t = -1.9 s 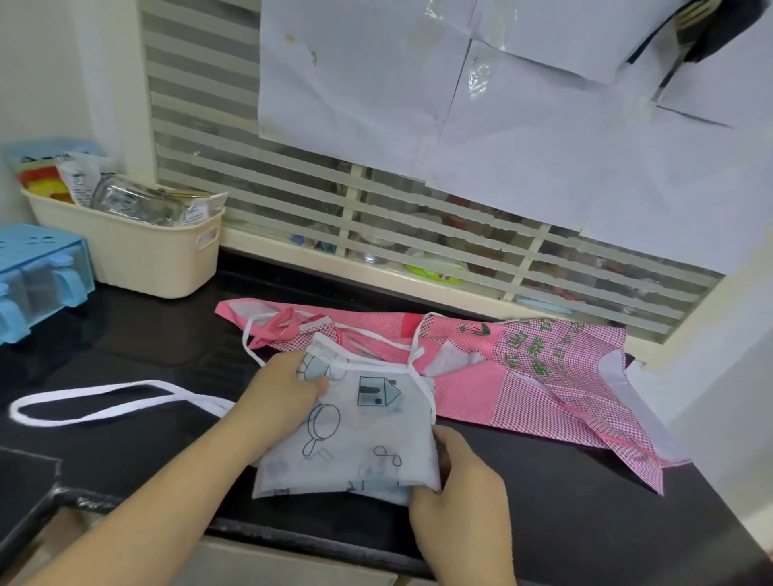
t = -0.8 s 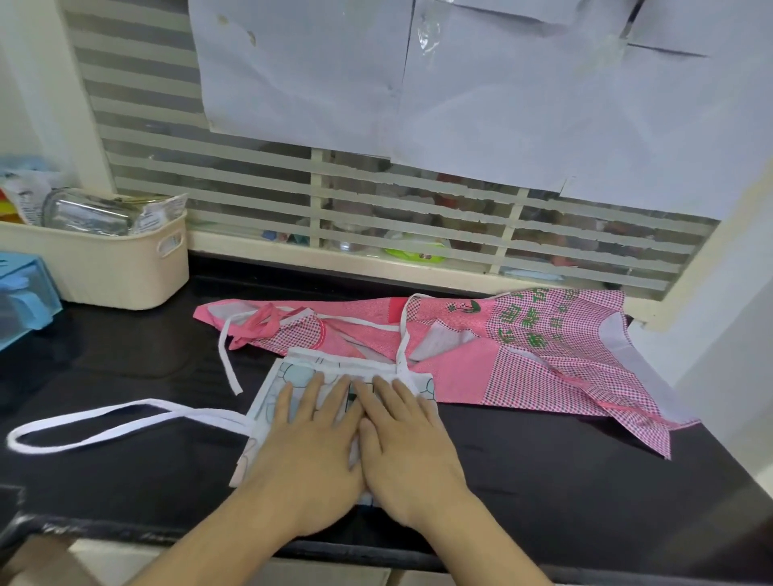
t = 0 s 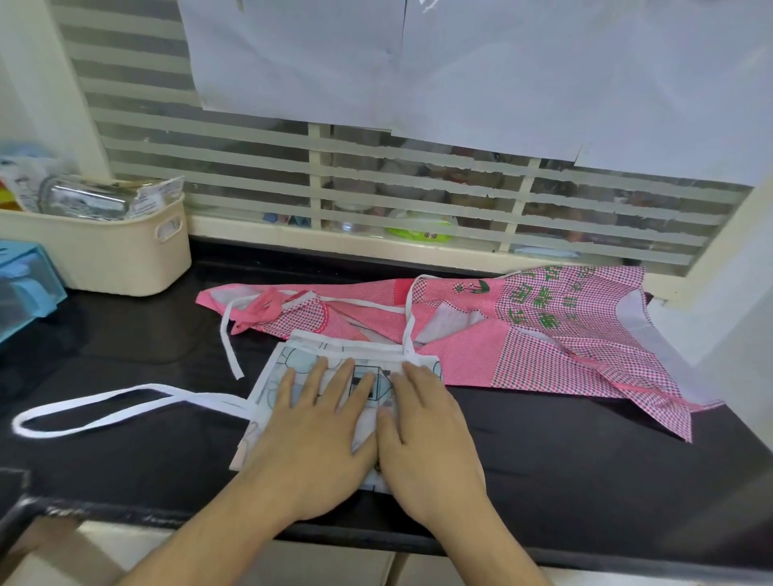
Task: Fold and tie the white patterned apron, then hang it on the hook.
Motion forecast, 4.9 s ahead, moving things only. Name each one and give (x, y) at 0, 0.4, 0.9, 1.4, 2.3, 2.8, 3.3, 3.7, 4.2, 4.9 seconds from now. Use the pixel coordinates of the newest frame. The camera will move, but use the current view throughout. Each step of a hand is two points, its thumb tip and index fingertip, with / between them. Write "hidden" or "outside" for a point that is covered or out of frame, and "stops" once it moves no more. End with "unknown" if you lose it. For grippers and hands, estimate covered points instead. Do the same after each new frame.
white patterned apron: (341, 413) (359, 418) (390, 433) (361, 434) (338, 433) (341, 436) (340, 436) (335, 437) (339, 447) (356, 440)
left hand: (380, 423)/(372, 365) (396, 433)/(373, 370) (429, 456)/(408, 393) (386, 422)/(391, 373) (330, 372)/(335, 361) (355, 399)/(369, 365) (374, 418)/(365, 358) (378, 440)/(366, 360) (324, 415)/(350, 387) (321, 437)/(300, 464)
right hand: (387, 405)/(394, 364) (441, 441)/(458, 460) (451, 477)/(472, 505) (395, 494)/(387, 393) (377, 515)/(327, 471) (357, 545)/(333, 470) (403, 515)/(397, 514) (337, 491)/(364, 391) outside/(367, 481) (389, 453)/(381, 465)

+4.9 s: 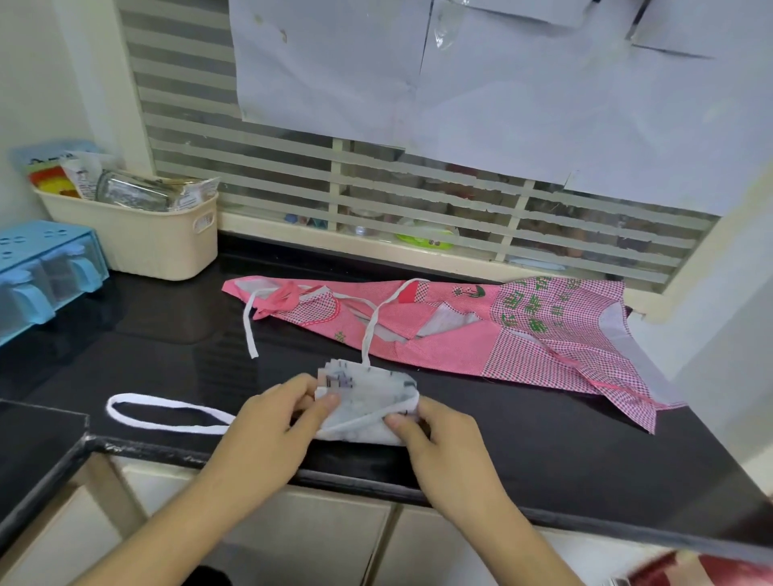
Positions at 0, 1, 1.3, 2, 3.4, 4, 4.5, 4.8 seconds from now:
white patterned apron: (365, 405) (389, 380) (427, 314) (442, 328) (444, 336) (397, 266) (434, 363) (432, 372)
left hand: (336, 399)/(317, 421) (368, 361)/(356, 369) (436, 297)/(428, 301) (442, 330)/(448, 313) (442, 333)/(449, 323) (400, 255)/(387, 258) (439, 351)/(443, 333) (434, 357)/(440, 353)
right hand: (391, 417)/(385, 425) (410, 382)/(416, 355) (454, 316)/(453, 278) (446, 297)/(449, 298) (479, 263)/(457, 282) (431, 317)/(427, 335) (447, 299)/(443, 308) (462, 297)/(448, 296)

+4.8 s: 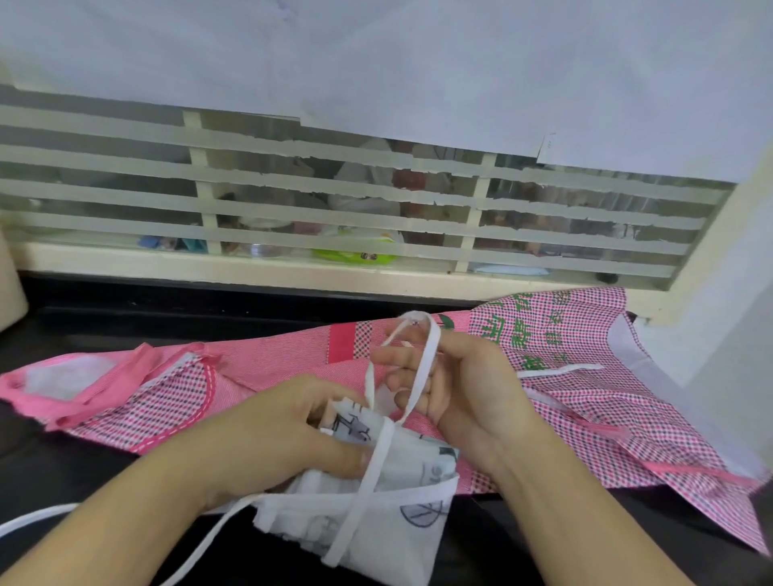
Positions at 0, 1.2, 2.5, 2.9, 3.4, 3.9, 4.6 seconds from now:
white patterned apron: (368, 493) (337, 344) (322, 336) (325, 370) (379, 443) (390, 461) (392, 496)
left hand: (368, 466)/(379, 455) (310, 340)/(331, 321) (302, 324)/(311, 311) (323, 342)/(295, 364) (380, 367)/(357, 408) (353, 372)/(359, 374) (375, 384)/(379, 402)
right hand: (410, 341)/(388, 341) (388, 351)/(389, 337) (383, 361)/(373, 371) (372, 359)/(367, 369) (379, 347)/(371, 350) (373, 350)/(363, 364) (364, 352)/(356, 360)

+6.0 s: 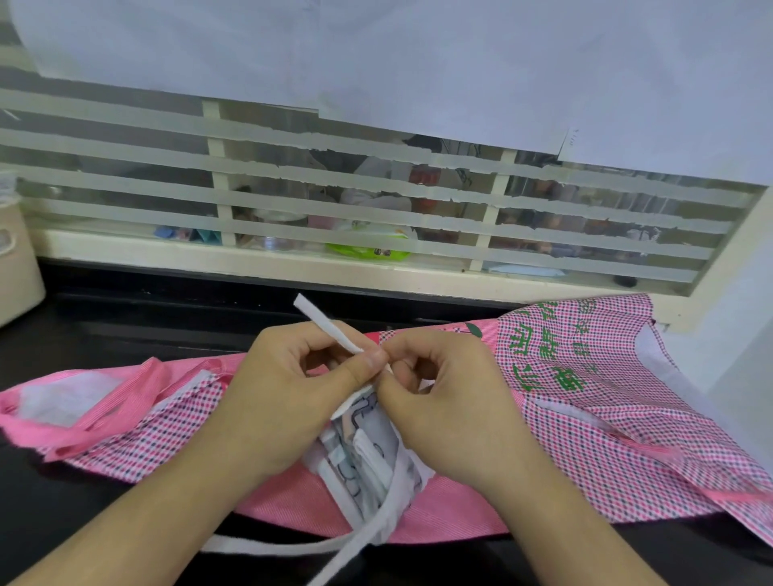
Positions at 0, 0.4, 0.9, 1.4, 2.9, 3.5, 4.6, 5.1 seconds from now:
white patterned apron: (368, 462) (360, 461) (368, 466) (374, 471) (392, 380) (394, 446) (382, 439) (389, 437)
left hand: (375, 359)/(386, 361) (370, 352)/(382, 360) (368, 351)/(378, 373) (367, 352)/(374, 372) (292, 300)/(288, 325) (389, 393)/(390, 398) (382, 352)/(374, 364) (377, 365)/(385, 353)
right hand: (383, 375)/(378, 391) (381, 365)/(372, 371) (390, 384)/(383, 389) (375, 384)/(398, 405) (463, 309)/(489, 341) (389, 348)/(373, 358) (373, 378)/(374, 384) (387, 377)/(382, 384)

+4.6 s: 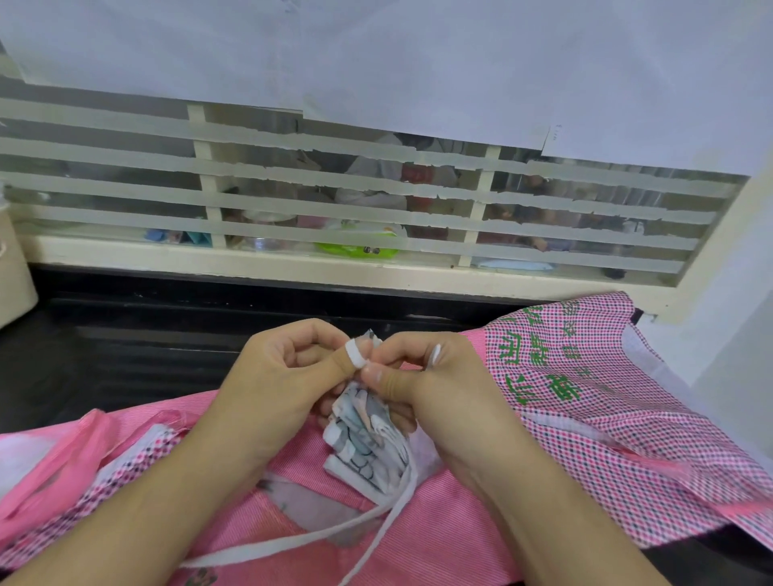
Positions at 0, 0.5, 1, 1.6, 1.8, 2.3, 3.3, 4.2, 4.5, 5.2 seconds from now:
white patterned apron: (368, 433) (375, 431) (362, 414) (348, 409) (371, 427) (374, 474) (368, 447) (362, 443) (361, 441) (369, 448)
left hand: (367, 348)/(360, 360) (363, 361)/(371, 349) (344, 349)/(352, 340) (329, 336)/(342, 351) (348, 361)/(358, 372) (367, 397)/(387, 394) (357, 373)/(366, 371) (365, 381)/(366, 353) (342, 365)/(358, 336) (389, 401)/(372, 403)
right hand: (360, 374)/(360, 379) (373, 372)/(368, 379) (362, 367)/(366, 353) (386, 384)/(396, 395) (371, 371)/(390, 394) (361, 365)/(377, 379) (377, 377)/(364, 367) (376, 377)/(369, 382) (375, 376)/(369, 400) (383, 373)/(377, 403)

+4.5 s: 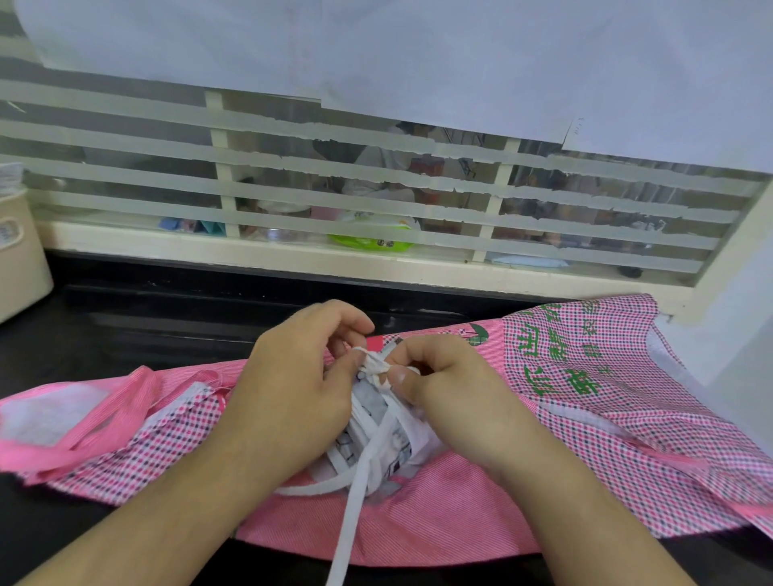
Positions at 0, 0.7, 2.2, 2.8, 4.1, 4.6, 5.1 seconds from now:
white patterned apron: (377, 433) (385, 440) (396, 425) (422, 347) hidden hidden hidden
left hand: (358, 356)/(375, 327) (405, 393)/(388, 395) (393, 403)/(364, 388) (382, 331)/(380, 330) unknown
right hand: (390, 368)/(385, 392) (399, 366)/(392, 396) (414, 364)/(426, 377) (437, 329)/(441, 297) unknown

